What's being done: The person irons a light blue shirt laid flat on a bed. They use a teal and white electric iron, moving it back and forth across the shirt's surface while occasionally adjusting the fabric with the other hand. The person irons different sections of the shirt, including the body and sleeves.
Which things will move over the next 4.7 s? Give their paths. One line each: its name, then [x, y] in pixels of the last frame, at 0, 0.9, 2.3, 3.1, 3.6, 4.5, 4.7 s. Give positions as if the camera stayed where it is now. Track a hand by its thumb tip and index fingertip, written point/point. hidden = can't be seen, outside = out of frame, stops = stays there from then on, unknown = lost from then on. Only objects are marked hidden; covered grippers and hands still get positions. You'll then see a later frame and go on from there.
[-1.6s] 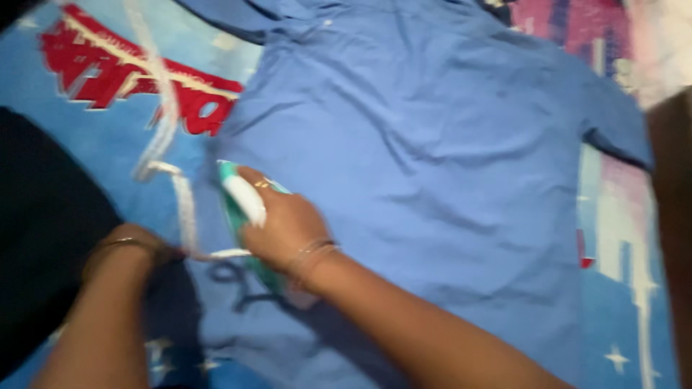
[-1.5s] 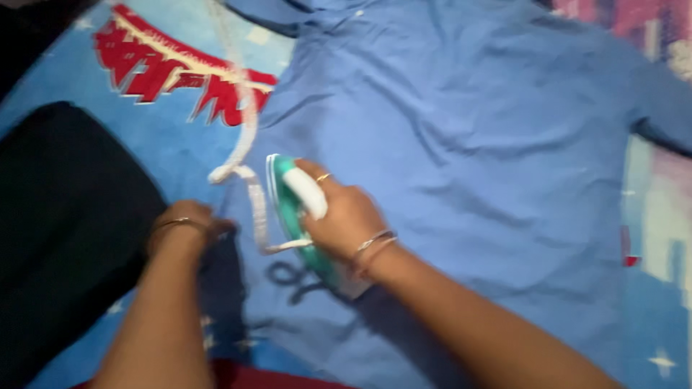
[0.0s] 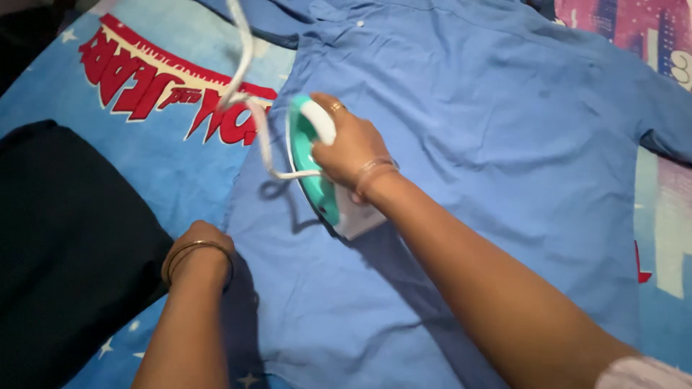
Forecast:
teal and white electric iron: [328, 164] [388, 154] [368, 190] [371, 201] [366, 230] [347, 184] [380, 206]
left hand: [225, 238]/[214, 244] [225, 235]/[204, 246] [295, 263]/[258, 205] [234, 231]/[202, 231] [291, 235]/[248, 219] [246, 248]/[219, 248] [245, 240]/[219, 241]
right hand: [322, 146]/[315, 94] [387, 130]/[386, 85] [364, 170]/[370, 117] [373, 184]/[375, 130] [364, 215]/[361, 159] [347, 164]/[346, 106] [377, 183]/[374, 128]

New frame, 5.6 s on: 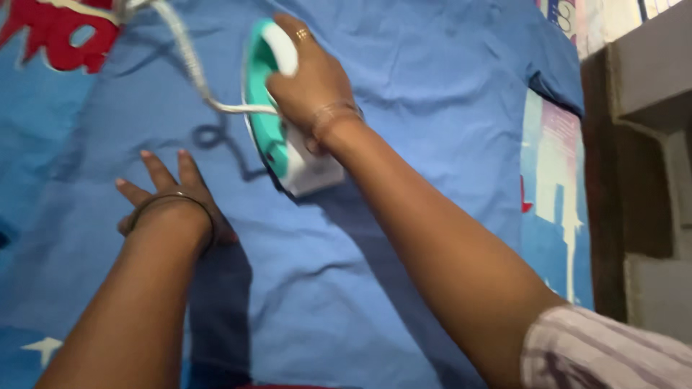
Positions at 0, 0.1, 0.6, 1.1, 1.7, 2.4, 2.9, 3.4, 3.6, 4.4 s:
teal and white electric iron: [287, 110] [299, 141] [255, 152] [223, 138] [241, 152] [240, 169] [253, 183] [262, 156] [277, 128] [212, 125]
left hand: [242, 238]/[188, 156] [237, 228]/[185, 145] [226, 236]/[133, 159] [188, 206]/[103, 162] [130, 208]/[102, 205] [121, 223]/[99, 214] [102, 227]/[82, 222] [97, 239]/[83, 222] [103, 236]/[92, 226] [85, 178]/[60, 145]
right hand: [290, 91]/[290, 34] [291, 111]/[292, 39] [247, 124]/[232, 56] [213, 113]/[195, 42] [229, 127]/[217, 57] [233, 143]/[216, 73] [251, 165]/[236, 99] [256, 134]/[248, 68] [272, 106]/[268, 46] [200, 93]/[187, 25]

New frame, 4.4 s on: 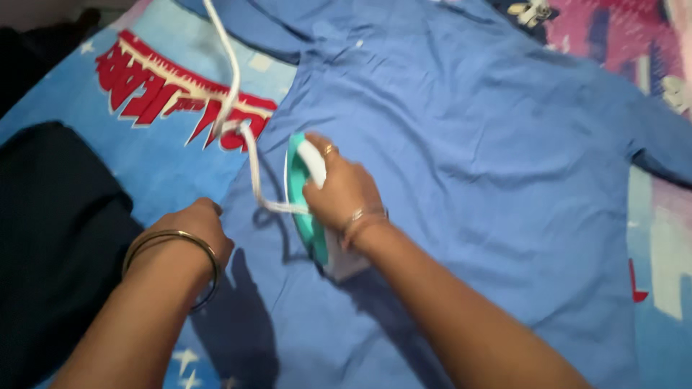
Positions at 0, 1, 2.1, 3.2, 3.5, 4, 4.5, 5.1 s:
teal and white electric iron: [320, 205] [349, 235] [374, 238] [370, 223] [340, 215] [362, 194] [357, 210] [371, 252]
left hand: [218, 241]/[203, 213] [220, 240]/[185, 241] [210, 251]/[191, 247] [203, 260]/[198, 254] [228, 216]/[204, 221] [375, 204]/[348, 144] [362, 188]/[334, 168] [381, 248]/[351, 239]
right hand: [315, 181]/[311, 129] [345, 212]/[342, 159] [371, 217]/[366, 156] [370, 199]/[370, 147] [332, 182]/[362, 156] [462, 206]/[474, 175] [475, 211]/[479, 182] [478, 220]/[484, 188]

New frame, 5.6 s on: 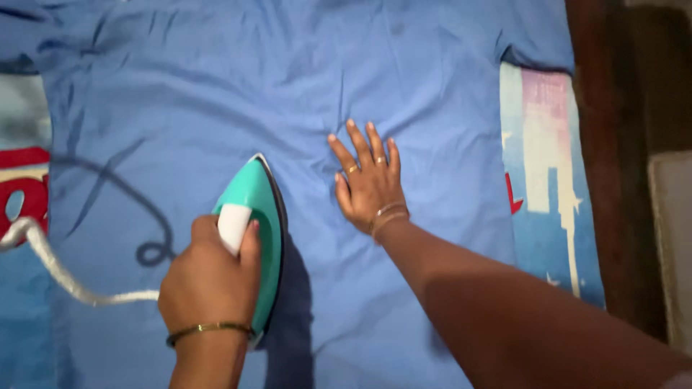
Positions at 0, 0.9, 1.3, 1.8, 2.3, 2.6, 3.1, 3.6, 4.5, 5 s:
teal and white electric iron: [243, 249] [244, 272] [220, 225] [219, 239] [223, 244] [223, 244] [223, 244] [223, 244] [225, 189] [236, 159]
left hand: [251, 223]/[218, 234] [241, 243]/[202, 243] [195, 184]/[148, 193] [201, 208]/[153, 208] [136, 300]/[102, 287] [149, 226]/[162, 239] [145, 247]/[156, 265] [147, 239]/[144, 263] [146, 234]/[170, 257] [144, 231]/[167, 255]
right hand: [339, 177]/[332, 138] [321, 218]/[311, 177] [328, 217]/[314, 178] [327, 216]/[314, 178] [329, 221]/[317, 184] [330, 217]/[314, 177] [332, 222]/[313, 179] [331, 200]/[326, 163] [218, 197]/[225, 126] [230, 148]/[234, 79]

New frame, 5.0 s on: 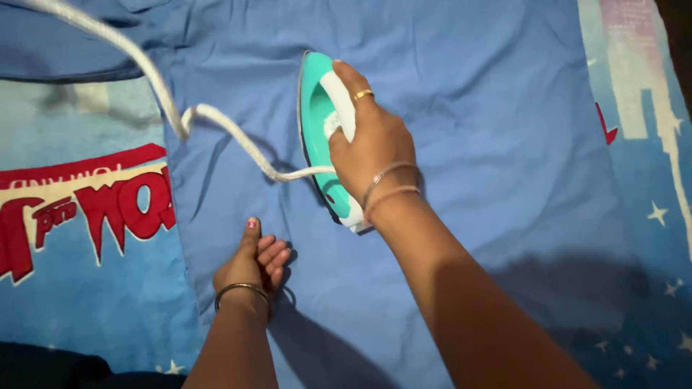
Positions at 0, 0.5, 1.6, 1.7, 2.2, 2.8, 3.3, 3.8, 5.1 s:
teal and white electric iron: [337, 140] [262, 155] [325, 203] [323, 198] [323, 208] [298, 164] [325, 164] [356, 177] [303, 123]
left hand: [251, 217]/[270, 237] [244, 220]/[261, 239] [225, 186]/[245, 205] [234, 191]/[250, 211] [237, 242]/[200, 215] [234, 200]/[195, 171] [228, 207]/[195, 172] [235, 193]/[204, 158] [243, 201]/[206, 168]
right hand: [341, 132]/[339, 60] [273, 164]/[220, 111] [326, 218]/[321, 152] [324, 214]/[320, 150] [330, 215]/[323, 148] [301, 164]/[298, 103] [331, 176]/[337, 110] [361, 187]/[375, 124] [304, 133]/[301, 63]

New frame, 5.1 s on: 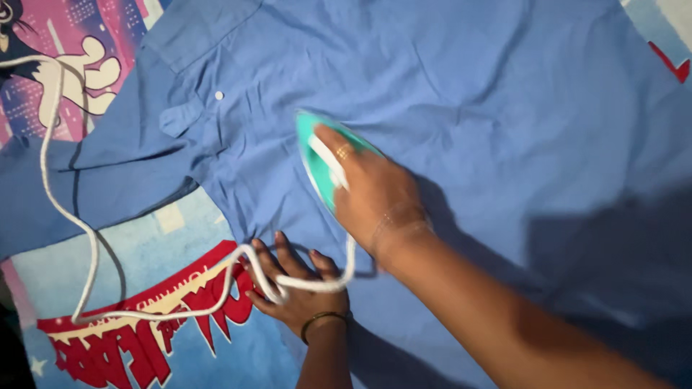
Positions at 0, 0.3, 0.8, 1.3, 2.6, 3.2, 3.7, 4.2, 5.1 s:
teal and white electric iron: [341, 173] [359, 190] [388, 208] [441, 219] [339, 135] [432, 169] [241, 118] [246, 129] [471, 294]
left hand: [315, 254]/[276, 236] [306, 251]/[268, 234] [300, 251]/[264, 233] [313, 256]/[275, 239] [314, 251]/[281, 244] [309, 247]/[274, 234] [312, 253]/[277, 240] [315, 254]/[280, 243] [393, 334]/[300, 322]
right hand: [345, 185]/[322, 128] [366, 206]/[345, 148] [392, 219]/[371, 160] [445, 215]/[429, 152] [347, 123]/[315, 67] [440, 170]/[431, 108] [234, 106]/[184, 76] [243, 108]/[195, 70] [465, 308]/[446, 245]

